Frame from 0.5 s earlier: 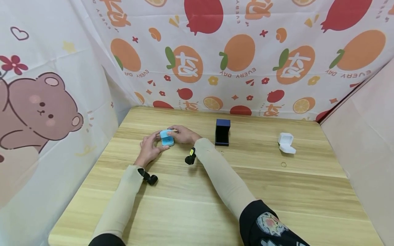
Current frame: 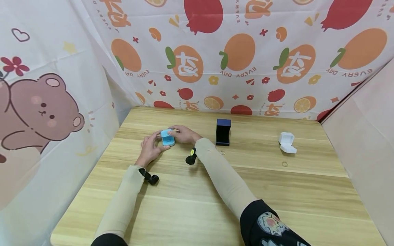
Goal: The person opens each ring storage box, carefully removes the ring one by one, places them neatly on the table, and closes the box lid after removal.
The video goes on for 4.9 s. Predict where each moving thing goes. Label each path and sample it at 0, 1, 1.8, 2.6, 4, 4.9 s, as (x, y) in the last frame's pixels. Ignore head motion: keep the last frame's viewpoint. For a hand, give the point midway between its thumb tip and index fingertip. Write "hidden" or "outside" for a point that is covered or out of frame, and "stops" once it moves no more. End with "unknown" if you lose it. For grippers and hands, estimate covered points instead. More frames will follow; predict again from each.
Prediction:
right hand: (157, 131) (157, 128) (157, 127) (161, 127) (163, 124) (159, 133)

